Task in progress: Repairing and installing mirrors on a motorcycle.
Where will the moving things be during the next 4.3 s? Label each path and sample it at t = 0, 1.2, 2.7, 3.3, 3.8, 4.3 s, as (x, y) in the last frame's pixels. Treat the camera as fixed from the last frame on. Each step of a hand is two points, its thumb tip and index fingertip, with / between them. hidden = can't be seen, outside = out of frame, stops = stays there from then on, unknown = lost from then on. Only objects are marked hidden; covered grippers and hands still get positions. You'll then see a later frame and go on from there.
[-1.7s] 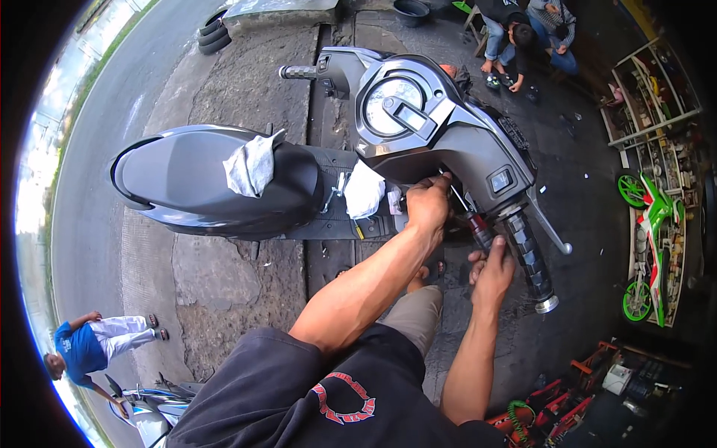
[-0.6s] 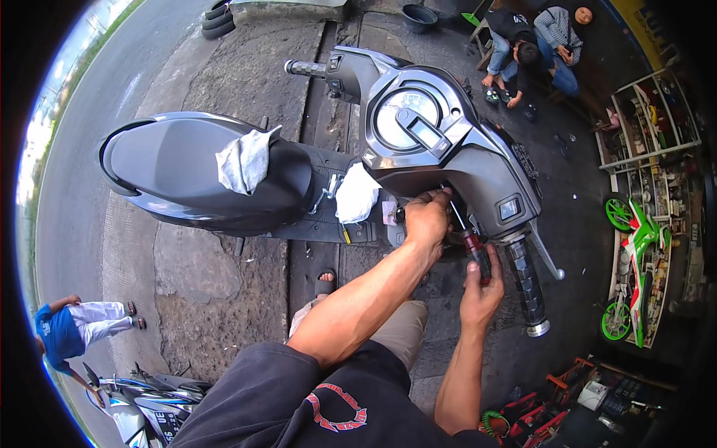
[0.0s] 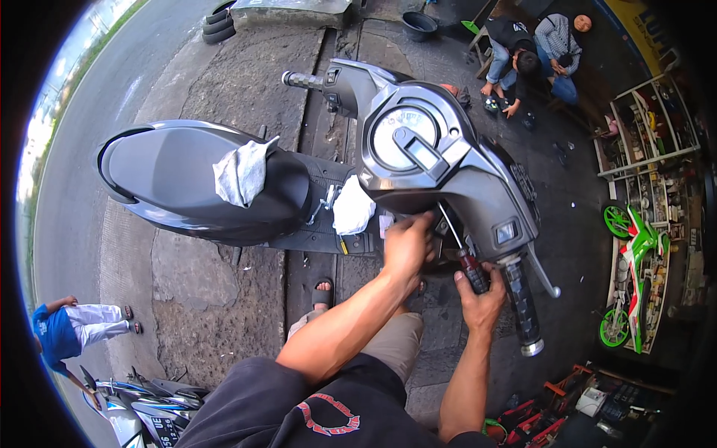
red-handled screwdriver: (465, 255) (387, 335) (281, 322) (325, 293) (304, 270) (369, 380)
scooter handlebar with speedometer: (428, 151) (389, 242) stops
left hand: (427, 215)/(431, 221) (500, 394)/(494, 383) (268, 315)/(293, 321) (320, 298)/(324, 305) (310, 276)/(309, 286) (322, 273)/(322, 280)
right hand: (457, 274)/(480, 264) (410, 372)/(419, 355) (274, 340)/(292, 333) (321, 306)/(336, 301) (310, 281)/(317, 272) (351, 351)/(368, 350)

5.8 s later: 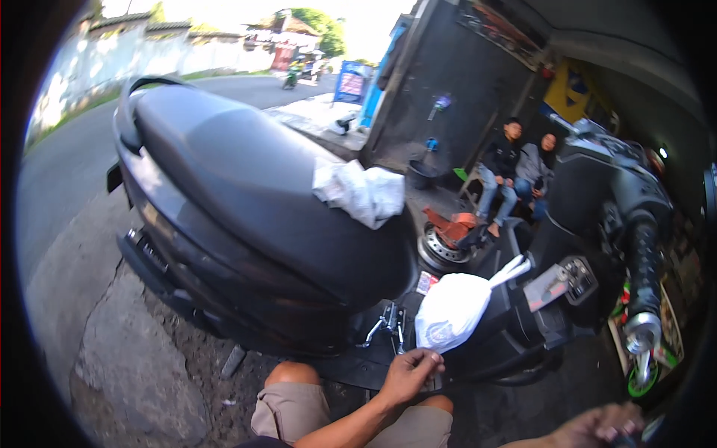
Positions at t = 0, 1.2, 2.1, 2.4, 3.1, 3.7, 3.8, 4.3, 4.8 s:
red-handled screwdriver: hidden (530, 322) (558, 281) (563, 278) (563, 272) (559, 269) stops
scooter handlebar with speedometer: (605, 185) (605, 185) (605, 185) (605, 185) (605, 185) (598, 155) stops
left hand: (444, 357)/(448, 365) (580, 265)/(567, 267) (597, 239)/(587, 230) (600, 237)/(592, 232) (598, 233)/(592, 231) (598, 239)/(586, 235) (598, 238)/(585, 236) (600, 236)/(589, 232) (606, 234)/(587, 236)

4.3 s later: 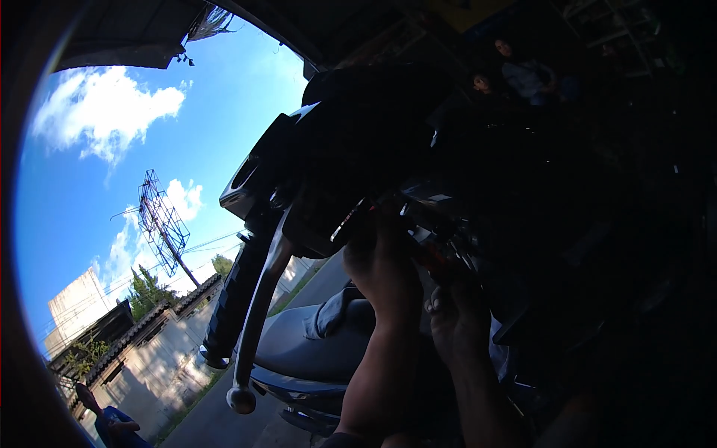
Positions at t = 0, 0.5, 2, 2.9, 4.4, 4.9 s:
red-handled screwdriver: (428, 256) (429, 259) (429, 255) (438, 255) (482, 418) (528, 446)
scooter handlebar with speedometer: (342, 151) (348, 147) (348, 153) (350, 123) hidden hidden
small metal hex key: hidden hidden hidden hidden (540, 380) (559, 372)
left hand: (381, 208)/(392, 208) (378, 202)/(394, 214) (382, 199)/(392, 211) (347, 398)/(359, 400) (493, 414)/(501, 425) outside
right hand: (475, 267)/(450, 258) (469, 266)/(447, 254) (465, 265)/(443, 259) (464, 267)/(453, 249) (541, 381)/(542, 372) (558, 377)/(559, 370)

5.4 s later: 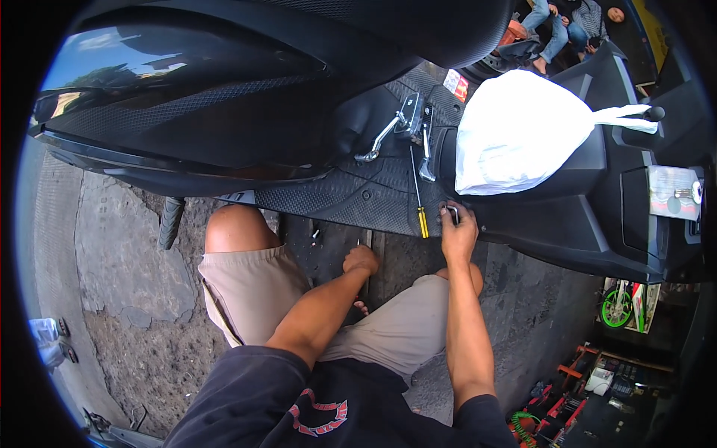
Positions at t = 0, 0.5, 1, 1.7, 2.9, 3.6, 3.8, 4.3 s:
red-handled screwdriver: (360, 252) (350, 271) stops
chrome-stemmed mirror: (399, 119) (399, 119) (399, 119) (397, 129) (426, 317) (337, 346) hidden hidden
small metal hex key: (454, 214) (419, 281) (441, 223) hidden hidden hidden hidden hidden
left hand: (369, 252)/(362, 254) (401, 255)/(411, 272) (355, 227)/(367, 235) (325, 222)/(338, 231) (383, 297)/(390, 300) (377, 296)/(378, 286) (369, 288)/(378, 287) (346, 270)/(354, 270)
right hand: (447, 210)/(455, 204) (412, 274)/(418, 268) (425, 211)/(426, 227) (388, 144)/(385, 156) (396, 320)/(402, 308) (375, 334)/(365, 324) (384, 306)/(384, 297) (314, 235)/(327, 220)

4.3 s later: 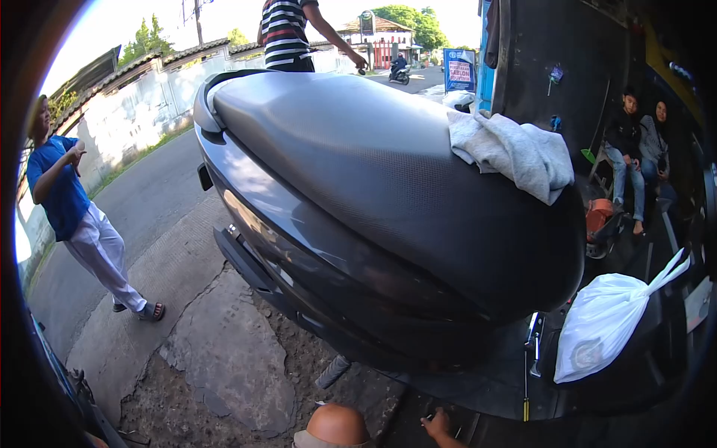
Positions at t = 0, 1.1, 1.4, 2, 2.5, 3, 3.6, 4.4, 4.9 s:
chrome-stemmed mirror: (536, 339) (536, 339) (539, 345) (510, 365) (536, 343) (528, 341) stops
left hand: (449, 447)/outside outside outside outside outside outside outside outside outside
right hand: (422, 420)/(439, 411) (505, 410)/(513, 403) (534, 368)/(541, 372) (501, 399)/(492, 407) (546, 366)/(533, 370) (531, 366)/(520, 370) (502, 436)/(502, 433) (494, 442)/(491, 439) (545, 421)/(546, 418)

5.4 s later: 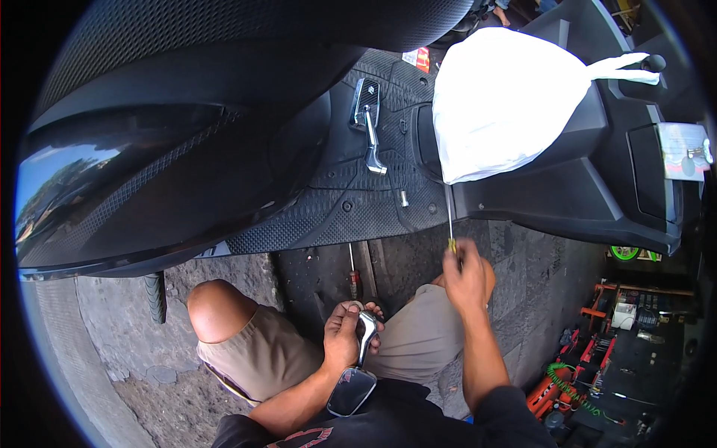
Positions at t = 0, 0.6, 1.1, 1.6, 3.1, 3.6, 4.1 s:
yellow-handled screwdriver: (450, 232) (455, 250) (440, 255) (437, 254) (429, 172) stops
chrome-stemmed mirror: (358, 368) (368, 366) (367, 364) (367, 364) (374, 376) (375, 376) (378, 342)
left hand: (356, 302)/(366, 307) (367, 300)/(378, 307) (368, 300)/(379, 306) (368, 299)/(378, 307) (371, 313)/(385, 311) (372, 316)/(387, 312) (372, 309)/(380, 305)
right hand: (452, 253)/(454, 247) (460, 273)/(461, 255) (438, 274)/(444, 254) (439, 269)/(443, 250) (391, 313)/(386, 306) (392, 317)/(386, 313) (387, 311)/(381, 303)

